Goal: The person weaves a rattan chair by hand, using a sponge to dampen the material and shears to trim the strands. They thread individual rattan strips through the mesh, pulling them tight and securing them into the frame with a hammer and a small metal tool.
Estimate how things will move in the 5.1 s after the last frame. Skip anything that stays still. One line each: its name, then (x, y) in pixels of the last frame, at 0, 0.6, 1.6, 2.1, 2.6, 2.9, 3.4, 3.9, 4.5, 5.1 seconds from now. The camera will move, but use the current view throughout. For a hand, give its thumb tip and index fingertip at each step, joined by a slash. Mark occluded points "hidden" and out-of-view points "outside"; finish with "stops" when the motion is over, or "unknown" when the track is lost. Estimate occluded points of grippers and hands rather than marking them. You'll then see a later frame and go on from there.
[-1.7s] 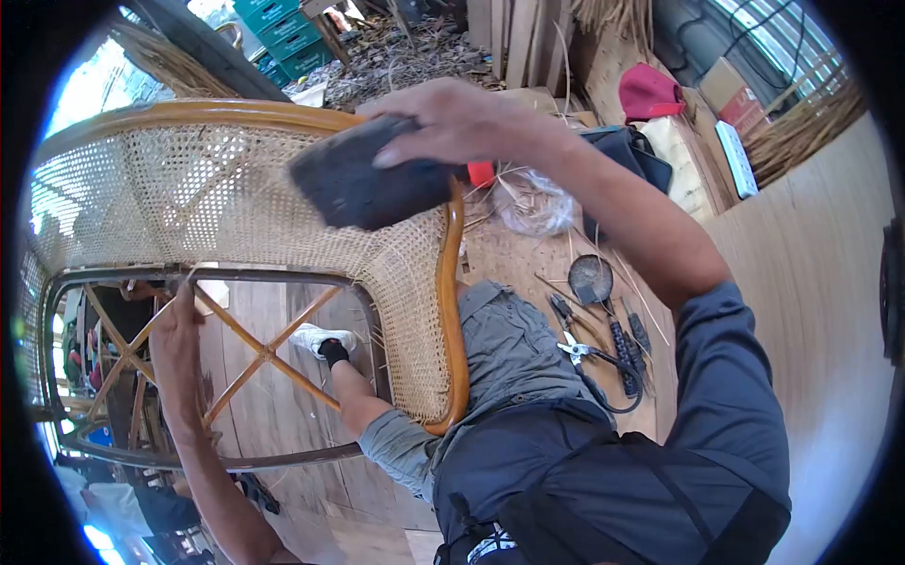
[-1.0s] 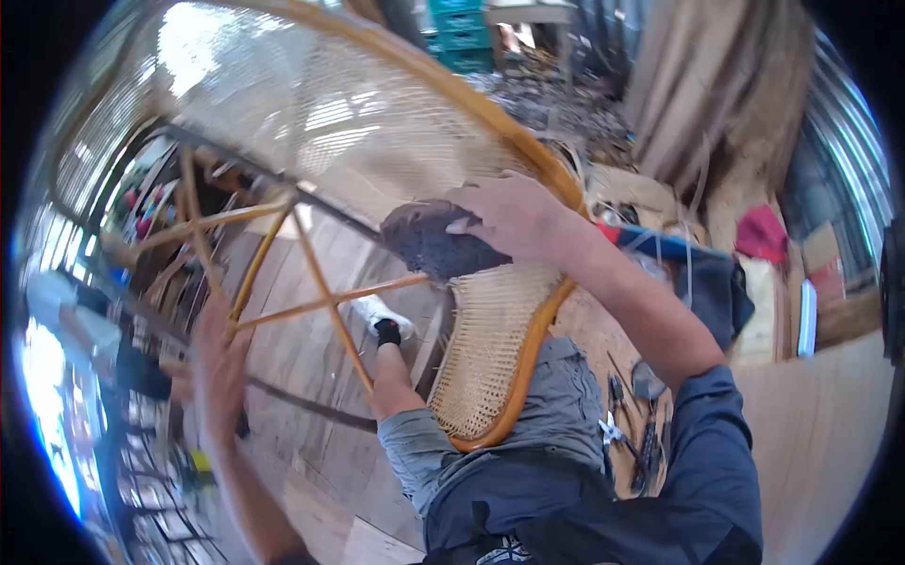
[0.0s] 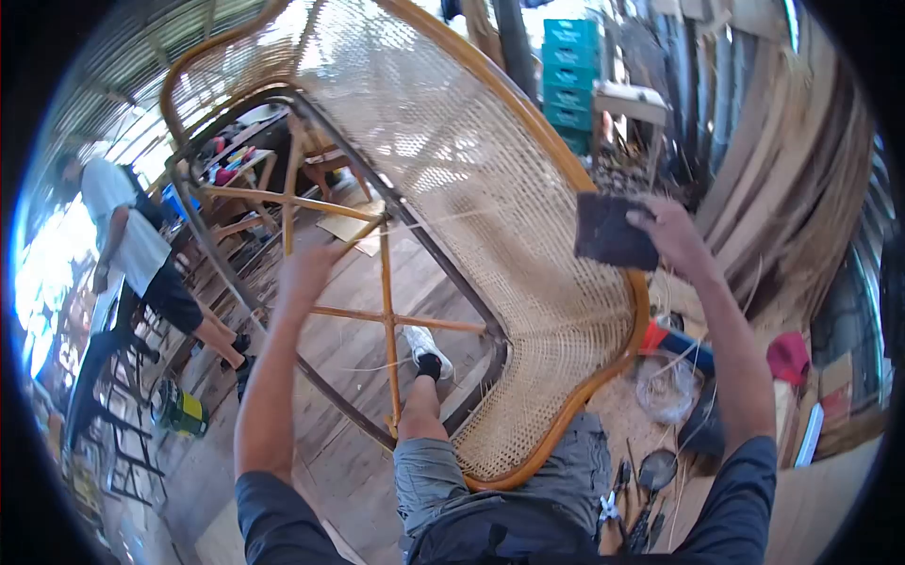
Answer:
dark sponge: (615, 232) (739, 260) (627, 379) (630, 357) (632, 368) stops
long thin rattan strip: (452, 215) (612, 259) (586, 386) (584, 391) (605, 353) (617, 330) (567, 419) (597, 406) (581, 424) (562, 429)
left hand: (333, 257)/(326, 260) (191, 367)/(195, 375) (324, 472)/(328, 481) (351, 472)/(354, 480) (303, 435)/(306, 435) (514, 383)/(520, 381) (495, 440)/(497, 436) (464, 462)/(463, 461) (431, 466)/(428, 470) (369, 466)/(366, 462)
right hand: (628, 217)/(626, 202) (744, 251)/(745, 255) (635, 378)/(637, 379) (636, 367)/(646, 368) (740, 271)/(745, 268) (741, 336)/(743, 340) (699, 362)/(695, 359) (725, 324)/(722, 326) (704, 355)/(702, 352) (689, 348)/(686, 348)

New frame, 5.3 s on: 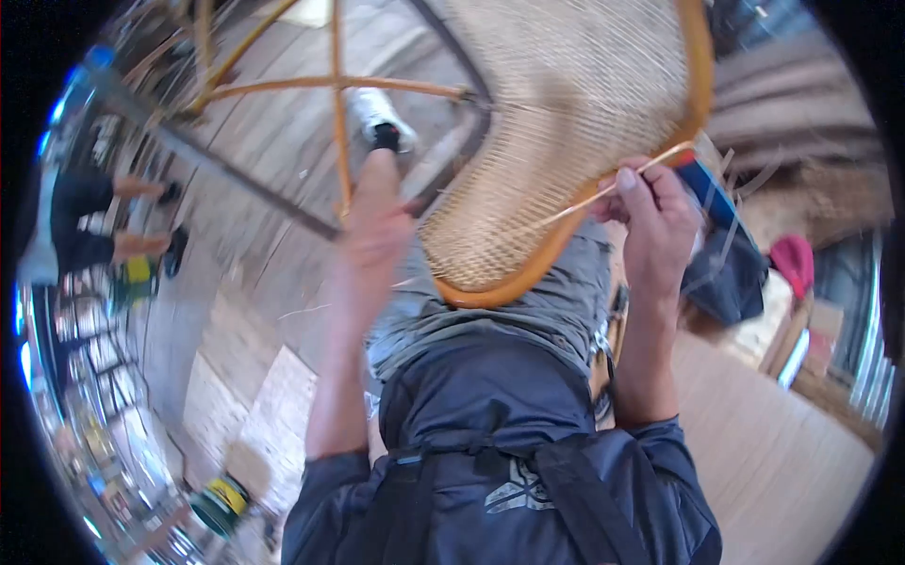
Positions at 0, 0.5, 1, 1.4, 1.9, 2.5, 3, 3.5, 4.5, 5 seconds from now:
long thin rattan strip: (544, 222) (443, 184) (387, 192) (388, 195) (652, 208) (649, 221) (620, 239) (588, 258) (672, 209) (641, 107)
small knife with black handle: (640, 372) (640, 372) (640, 372) (640, 372) (640, 372) (645, 361) (680, 351) (535, 243) (567, 163) (583, 103)
left hand: (409, 235)/(407, 211) (408, 223)/(412, 217) (370, 227)/(375, 225) (381, 222)/(389, 220) (358, 279)/(358, 278) (591, 256)/(600, 255) (613, 310)/(607, 278) (545, 255)/(536, 243) (575, 176)/(565, 170) (582, 113)/(575, 103)
right hand: (629, 169)/(621, 165) (505, 113)/(499, 114) (421, 119)/(418, 120) (396, 150)/(398, 149) unknown

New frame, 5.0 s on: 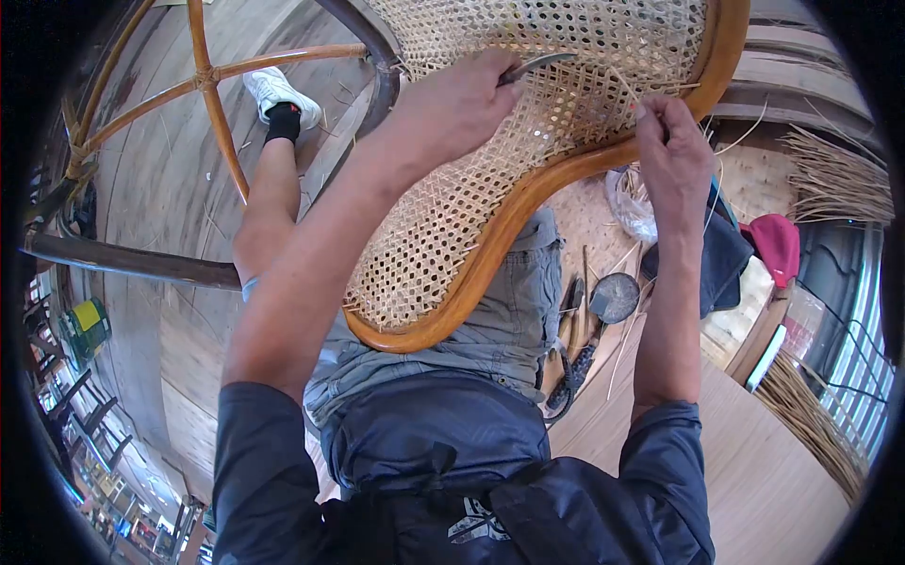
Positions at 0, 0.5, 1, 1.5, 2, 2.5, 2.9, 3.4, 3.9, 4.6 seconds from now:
long thin rattan strip: (619, 76) (599, 76) (606, 81) hidden hidden hidden (609, 77) (631, 75) (581, 81) (621, 70)
small knife with black handle: (520, 71) hidden hidden hidden (488, 136) (553, 145) (513, 153) (470, 164) hidden hidden
left hand: (519, 88)/(507, 67) (516, 65)/(498, 67) (543, 54)/(532, 54) (540, 63)/(538, 60) (528, 110)/(517, 123) (573, 106)/(573, 91) (580, 70)/(564, 89) (485, 162)/(456, 173) (532, 87)/(521, 89) (545, 81)/(540, 80)
right hand: (641, 107)/(645, 102) (625, 89)/(631, 91) (618, 91)/(627, 91) (614, 82)/(625, 85) (628, 75)/(630, 80) (622, 84)/(628, 87) (627, 82)/(637, 84) (539, 121)/(538, 98) (596, 95)/(606, 90) (606, 89)/(619, 87)

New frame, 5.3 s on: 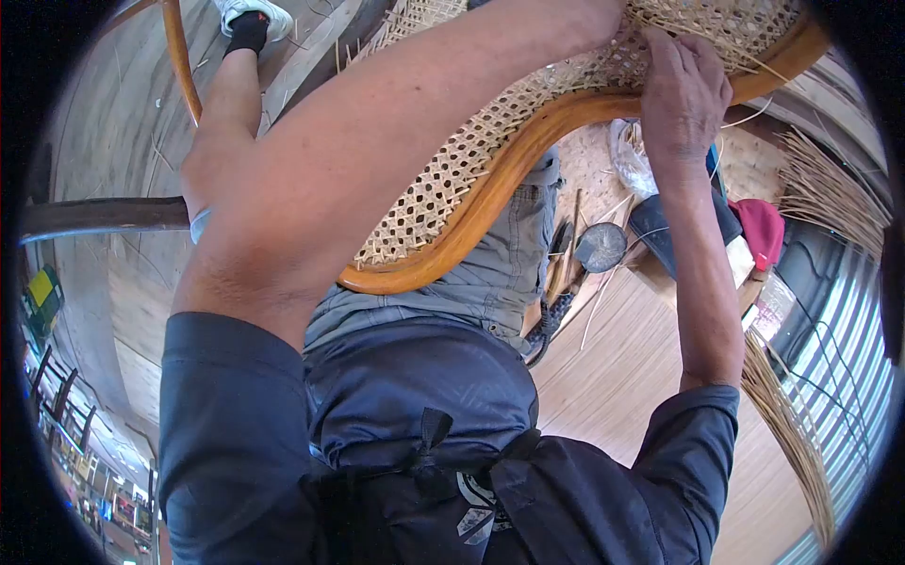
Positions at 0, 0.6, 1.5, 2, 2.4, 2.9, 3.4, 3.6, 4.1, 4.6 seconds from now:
long thin rattan strip: (679, 28) (583, 11) (517, 38) (610, 17) (672, 28) (668, 26) (577, 18) (562, 15) (640, 13) (536, 38)
small knife with black handle: hidden hidden hidden hidden hidden hidden hidden hidden (422, 54) (315, 104)
left hand: (593, 8)/(581, 9) (489, 6)/(485, 9) (504, 41)/(455, 48) (554, 16)/(544, 18) (582, 27)/(571, 25) (583, 12)/(572, 8) (511, 7)/(483, 13) (481, 22)/(453, 34) (491, 37)/(446, 53) (354, 88)/(326, 110)
right hand: (658, 58)/(648, 30) (658, 37)/(632, 3) (553, 44)/(543, 33) (632, 38)/(643, 42) (640, 44)/(652, 49) (649, 40)/(643, 29) (645, 38)/(635, 10) (634, 31)/(627, 7) (520, 13)/(522, 11) (372, 71)/(380, 66)

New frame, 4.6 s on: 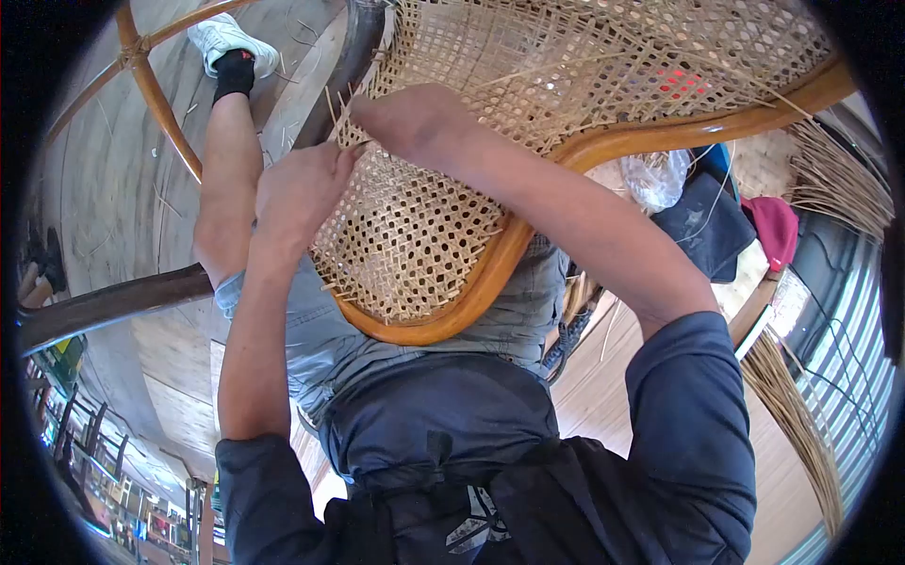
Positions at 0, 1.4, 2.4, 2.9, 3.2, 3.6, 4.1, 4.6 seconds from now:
long thin rattan strip: (537, 71) (345, 122) (614, 15) (633, 52) (615, 65) (630, 30) (460, 41) (449, 34)
small knife with black handle: (314, 169) hidden (549, 60) (544, 48) (541, 47) (539, 38) hidden hidden
left hand: (351, 150)/(326, 171) (318, 153)/(301, 153) (559, 75)/(533, 53) (564, 72)/(536, 79) (572, 71)/(539, 74) (568, 61)/(531, 72) (385, 122)/(345, 128) (271, 174)/(261, 197)
right hand: (367, 129)/(374, 118) (364, 122)/(366, 118) (695, 161)/(689, 138) (717, 101)/(716, 88) (685, 105)/(684, 95) (749, 137)/(744, 121) (621, 263)/(619, 256) (648, 208)/(641, 198)

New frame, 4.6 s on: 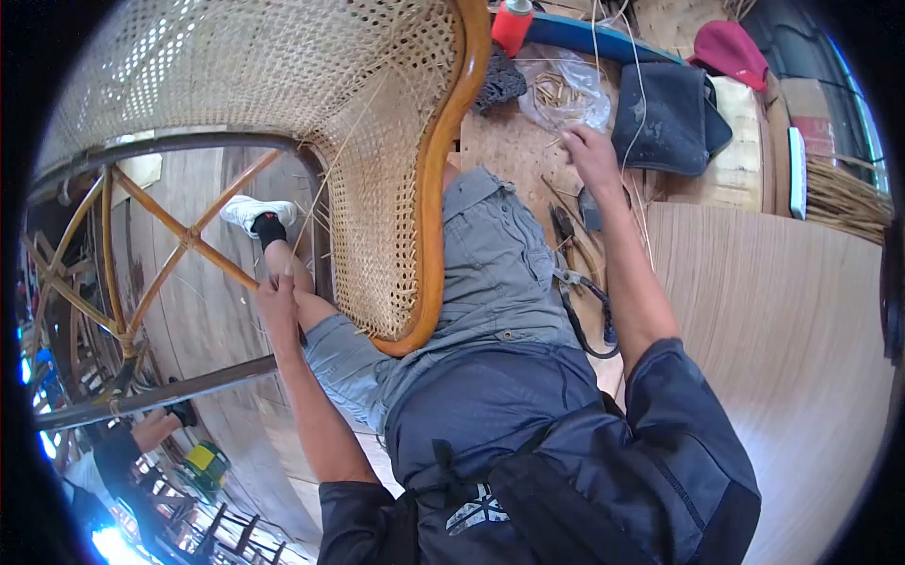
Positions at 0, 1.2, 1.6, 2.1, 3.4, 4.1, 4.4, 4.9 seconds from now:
long thin rattan strip: (346, 138) (354, 136) (354, 136) (354, 136) (348, 157) (327, 112) outside (349, 75)
small knife with black handle: hidden (497, 251) (406, 316) (376, 281) (396, 183) (352, 173) (398, 125) (401, 120)
round dark metal disc: hidden (600, 181) (387, 250) (352, 225) (349, 131) (323, 112) (335, 76) (289, 18)
small flat square metal piece: (591, 215) hidden (456, 134) (334, 138) (311, 71) hidden hidden hidden
left hand: (284, 269)/(288, 285) (521, 270)/(507, 240) (397, 255)/(409, 254) (363, 232)/(377, 234) (365, 135)/(375, 129) (336, 131)/(324, 113) (370, 72)/(373, 68) (361, 69)/(371, 74)
right hand: (566, 135)/(560, 133) (631, 171)/(624, 161) (455, 118)/(456, 112) (323, 146)/(338, 139) (312, 66)/(307, 64) (352, 76)/(332, 72) (362, 64)/(353, 51) outside

